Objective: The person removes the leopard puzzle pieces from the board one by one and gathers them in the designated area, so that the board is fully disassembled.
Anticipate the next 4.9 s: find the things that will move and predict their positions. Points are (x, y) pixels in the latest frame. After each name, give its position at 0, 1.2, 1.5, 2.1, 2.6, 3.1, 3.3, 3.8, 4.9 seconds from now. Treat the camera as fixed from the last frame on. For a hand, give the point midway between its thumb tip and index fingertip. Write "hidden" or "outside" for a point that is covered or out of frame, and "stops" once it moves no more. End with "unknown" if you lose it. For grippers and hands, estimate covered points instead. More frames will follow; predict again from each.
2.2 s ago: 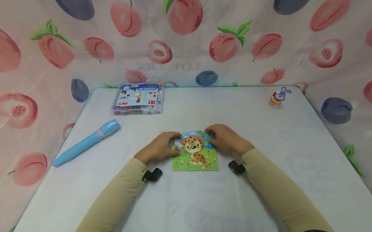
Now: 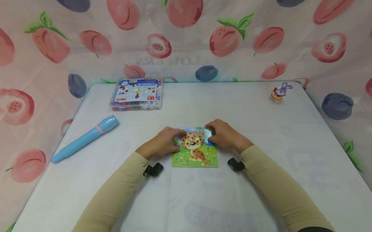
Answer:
blue and green puzzle piece: (206, 135) (205, 135) (206, 135) (206, 134) (215, 133) (229, 132) (234, 131) (246, 130) (250, 129)
right hand: (208, 132) (207, 132) (207, 131) (208, 132) (217, 130) (232, 129) (238, 129) (249, 128) (249, 129)

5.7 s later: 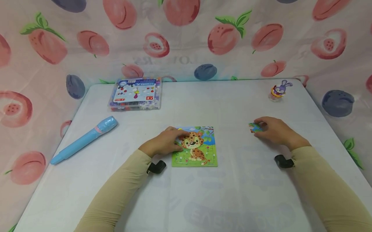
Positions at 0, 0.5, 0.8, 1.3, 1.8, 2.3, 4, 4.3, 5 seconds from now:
blue and green puzzle piece: (255, 128) (260, 128) (263, 127) stops
right hand: (254, 128) (260, 128) (263, 128) (264, 127) (244, 124) (218, 128) (198, 133) stops

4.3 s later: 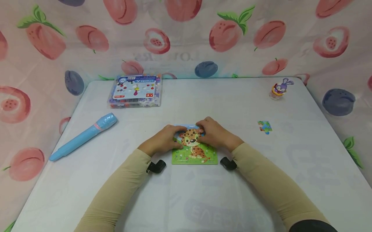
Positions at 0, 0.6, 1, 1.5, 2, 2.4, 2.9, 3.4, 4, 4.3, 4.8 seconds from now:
orange spotted puzzle piece: (194, 131) (194, 131) (194, 131) (200, 129) (215, 127) (231, 126) (244, 127) (248, 127) stops
right hand: (197, 132) (197, 131) (197, 129) (201, 128) (219, 126) (235, 125) (247, 127) (251, 126) (252, 126) (252, 125) (249, 124)

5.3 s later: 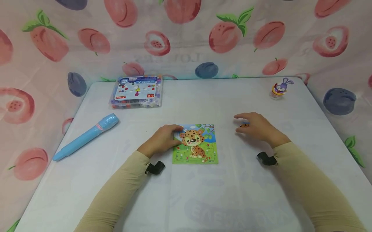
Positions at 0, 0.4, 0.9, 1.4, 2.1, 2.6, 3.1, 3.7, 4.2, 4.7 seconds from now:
right hand: (236, 123) (219, 126) (199, 132) (196, 132) (190, 134) (188, 132) stops

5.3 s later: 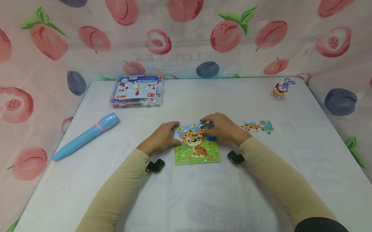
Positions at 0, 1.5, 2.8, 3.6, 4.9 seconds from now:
green leopard puzzle board: (196, 144) (196, 144) (196, 144) (196, 144) (188, 143)
puzzle piece with leopard ear and yellow sun: (199, 129) (235, 126) stops
right hand: (202, 127) (238, 125) (233, 125) (216, 139) (204, 136)

